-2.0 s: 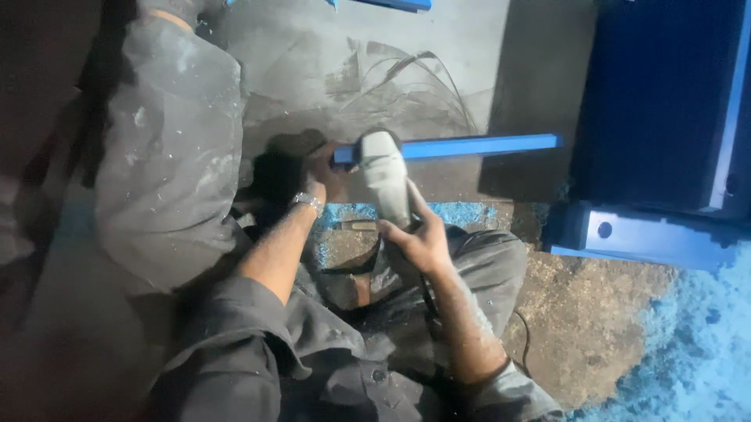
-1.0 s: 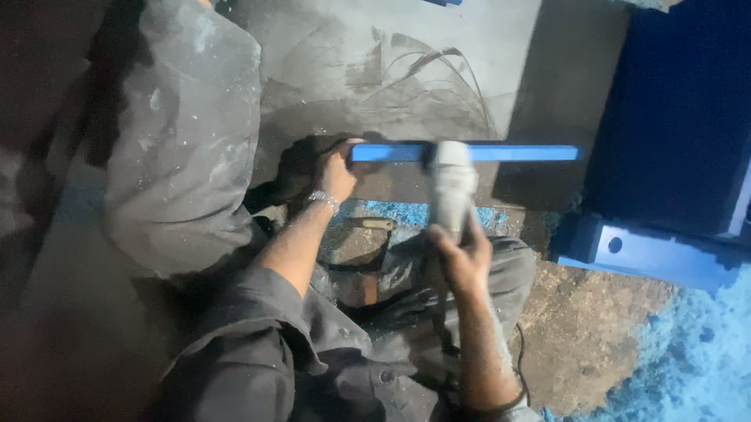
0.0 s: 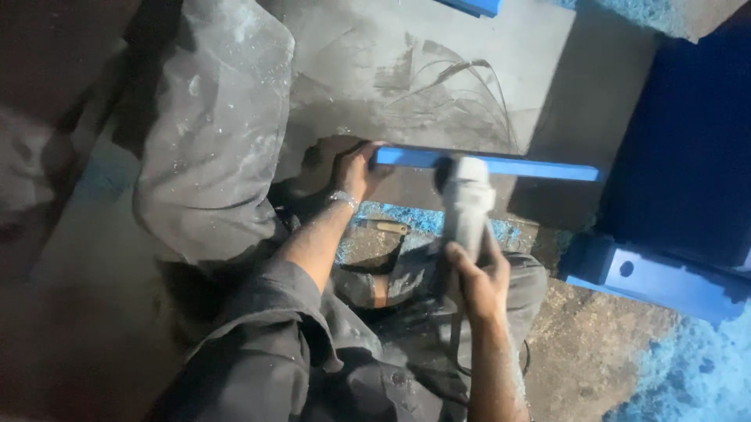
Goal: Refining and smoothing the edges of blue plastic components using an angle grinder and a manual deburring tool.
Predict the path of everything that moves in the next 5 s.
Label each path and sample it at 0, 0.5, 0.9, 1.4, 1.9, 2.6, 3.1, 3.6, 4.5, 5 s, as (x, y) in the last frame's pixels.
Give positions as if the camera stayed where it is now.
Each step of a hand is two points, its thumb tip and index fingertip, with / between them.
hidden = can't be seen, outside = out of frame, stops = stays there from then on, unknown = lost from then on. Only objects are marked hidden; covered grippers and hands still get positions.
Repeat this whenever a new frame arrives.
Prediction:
blue plastic bar with two holes: (488, 164) (490, 168) (491, 166) (477, 168) (413, 172) (418, 164) (461, 109) (579, 219) (595, 200) (593, 187)
grey angle grinder: (466, 215) (426, 205) (559, 226) (479, 231) (461, 220) (622, 279) (607, 305) (633, 374) (644, 362) (578, 338)
left hand: (393, 166)/(390, 147) (383, 170)/(382, 155) (402, 174)/(399, 150) (375, 166)/(388, 156) (346, 179)/(359, 160) (336, 171)/(323, 150) (374, 130)/(383, 70) (565, 271)/(615, 257) (593, 267)/(624, 230) (588, 248)/(624, 226)
right hand: (451, 248)/(480, 218) (416, 232)/(430, 195) (551, 234)/(558, 217) (466, 261)/(493, 230) (452, 245)/(473, 213) (605, 301)/(595, 283) (576, 331)/(586, 298) (581, 412)/(613, 366) (575, 395)/(620, 365) (529, 391)/(568, 350)

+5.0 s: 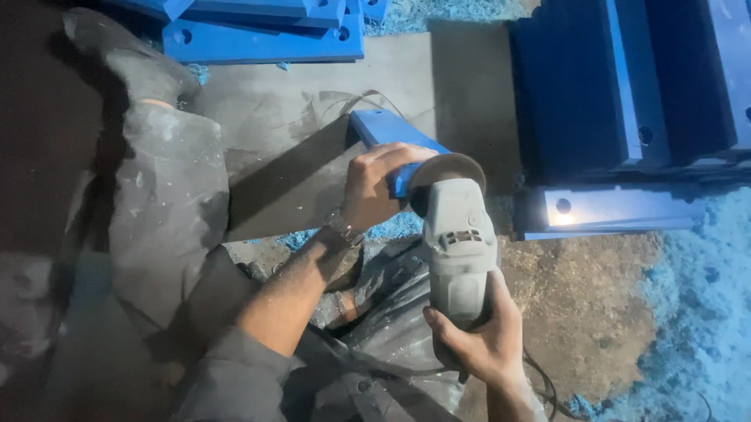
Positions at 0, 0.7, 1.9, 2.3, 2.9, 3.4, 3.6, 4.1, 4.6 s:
blue plastic bar with two holes: (401, 140) (397, 138) (404, 162) (399, 152) (343, 168) (340, 179) (347, 178) (353, 187) (347, 193)
grey angle grinder: (459, 256) (470, 254) (530, 292) (567, 296) (521, 255) (476, 229) (471, 221) (474, 210) (472, 204)
left hand: (428, 184)/(433, 156) (433, 190)/(437, 159) (420, 225)/(430, 193) (380, 158)/(391, 153) (392, 172)/(402, 152) (384, 184)/(389, 171) (332, 194)/(328, 172) (300, 207)/(295, 191) (317, 209)/(307, 195)
right hand: (434, 311)/(461, 270) (438, 311)/(467, 270) (500, 347)/(519, 306) (543, 337)/(557, 310) (499, 289)/(510, 264) (458, 254)/(473, 232) (454, 245)/(469, 224) (456, 231)/(472, 211) (456, 226)/(473, 203)

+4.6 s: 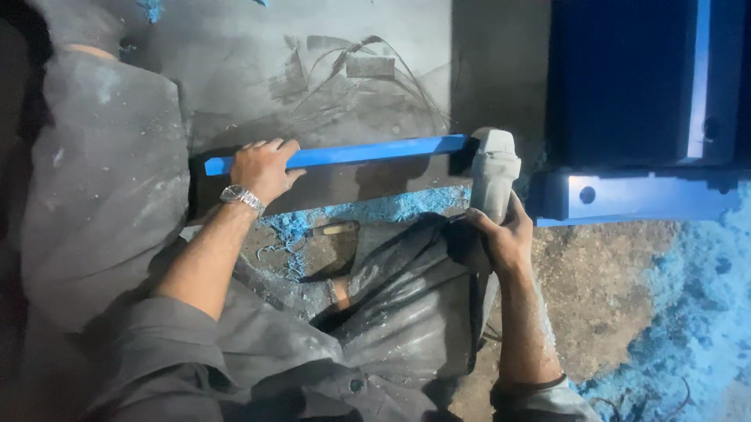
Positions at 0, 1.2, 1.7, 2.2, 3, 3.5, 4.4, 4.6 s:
blue plastic bar with two holes: (340, 155) (338, 156) (339, 161) (347, 160) (409, 150) (414, 148) (418, 147) (435, 146)
grey angle grinder: (493, 188) (491, 199) (372, 203) (534, 204) (464, 190) (380, 196) (346, 198) (410, 194)
left hand: (303, 173)/(290, 155) (301, 173)/(289, 158) (285, 164)/(294, 156) (306, 174)/(296, 160) (316, 174)/(312, 157) (290, 179)/(304, 154) (319, 174)/(315, 153) (317, 168)/(313, 151)
right hand: (470, 214)/(492, 184) (473, 226)/(490, 199) (359, 243)/(381, 199) (512, 215)/(520, 203) (440, 219)/(463, 187) (371, 235)/(395, 192) (337, 247)/(361, 192) (388, 231)/(412, 193)

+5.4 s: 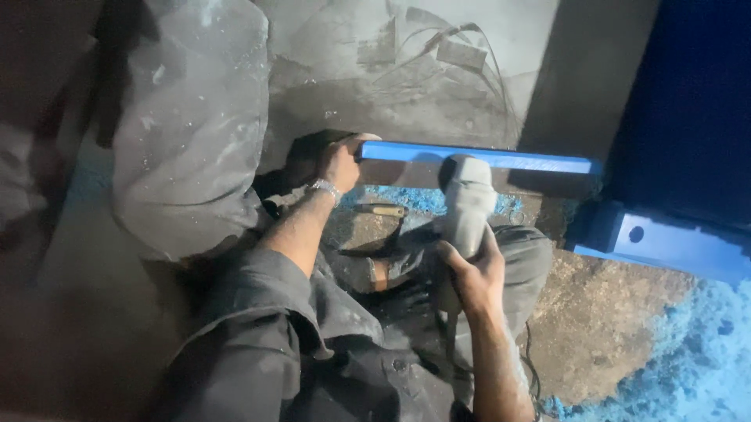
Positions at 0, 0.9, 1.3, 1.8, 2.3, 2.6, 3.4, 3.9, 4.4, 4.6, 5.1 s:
blue plastic bar with two holes: (481, 156) (473, 164) (474, 134) (561, 144) (580, 195) (562, 192) (528, 174) (519, 165) (520, 174) (505, 168) (473, 155)
grey angle grinder: (467, 211) (536, 214) (599, 246) (636, 329) (685, 406) (679, 397) (673, 387) (529, 365) (742, 384) (722, 316) (597, 176)
left hand: (357, 160)/(356, 154) (376, 166)/(372, 151) (394, 136)/(373, 118) (540, 168)/(573, 120) (548, 224)/(594, 195) (557, 260)/(583, 212) (495, 236)/(553, 203) (502, 239)/(528, 219) (483, 264)/(515, 216) (470, 206)/(475, 187) (435, 255)/(413, 198)
right hand: (440, 247)/(468, 216) (522, 231)/(530, 212) (575, 258)/(580, 244) (564, 344)/(601, 300) (567, 416)/(615, 364) (563, 412)/(607, 354) (586, 414)/(623, 359) outside/(543, 363) (685, 421)/(666, 361) (699, 375)/(688, 303) (560, 203)/(604, 174)

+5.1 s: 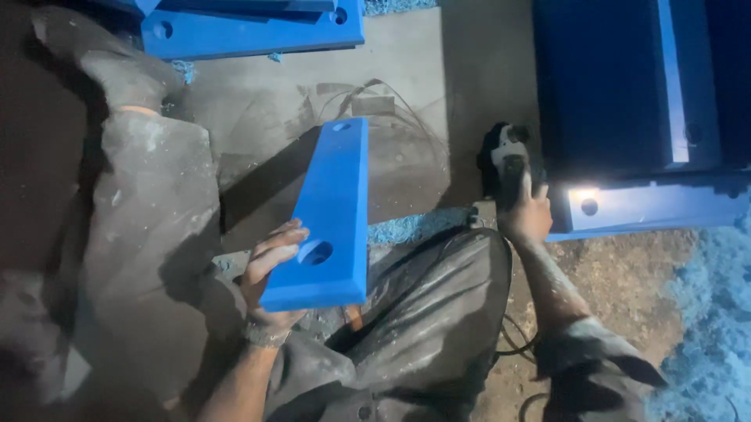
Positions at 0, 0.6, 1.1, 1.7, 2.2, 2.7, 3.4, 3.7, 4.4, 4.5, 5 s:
blue plastic bar with two holes: (332, 202) (336, 176) (331, 171) (312, 194) (368, 177) (366, 171) (364, 164) (360, 161) (367, 166) (364, 165) (369, 175)
grey angle grinder: (512, 170) (513, 162) (504, 152) (492, 156) stops
small hand deburring tool: hidden hidden hidden (343, 249) (360, 254) (311, 198) (277, 177) (280, 174) (277, 186) (287, 182) (427, 180)
left hand: (322, 289)/(291, 248) (330, 268)/(300, 216) (309, 232)/(294, 205) (224, 212)/(236, 205) (315, 212)/(302, 215) (287, 215)/(271, 168) (295, 205)/(273, 158) (293, 206)/(269, 159) (302, 210)/(278, 162) (299, 207)/(273, 161) (315, 220)/(294, 166)
right hand: (499, 201)/(527, 165) (494, 195)/(508, 164) (478, 188)/(494, 155) (344, 276)/(342, 242) (361, 266)/(370, 253) (327, 203)/(326, 191) (295, 178)/(297, 176) (296, 173)/(306, 165) (293, 177)/(301, 170) (303, 176)/(312, 167) (431, 186)/(436, 179)

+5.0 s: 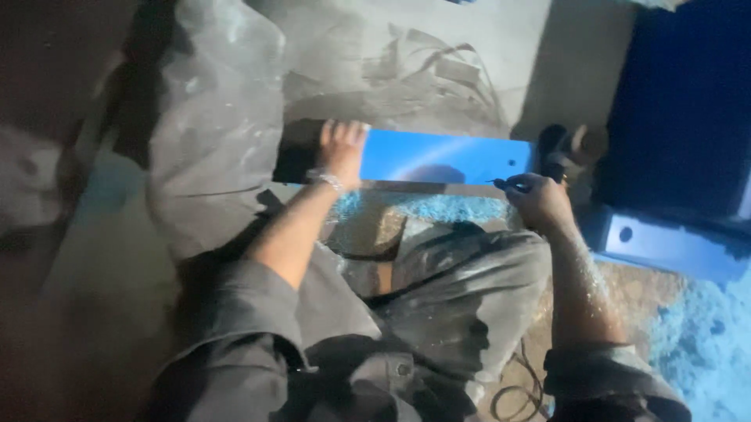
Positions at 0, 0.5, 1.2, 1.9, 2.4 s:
blue plastic bar with two holes: (437, 158) (394, 165) (395, 168) (399, 172) (406, 159)
small hand deburring tool: (512, 184) (497, 180) (478, 187) (527, 194) (533, 205)
left hand: (364, 186)/(362, 123) (378, 193)/(390, 145) (373, 193)/(392, 149) (368, 201)/(394, 149) (380, 171)/(387, 136)
right hand: (506, 190)/(508, 184) (495, 192)/(491, 179) (480, 185)/(490, 185) (531, 195)/(525, 195) (537, 209)/(528, 207)

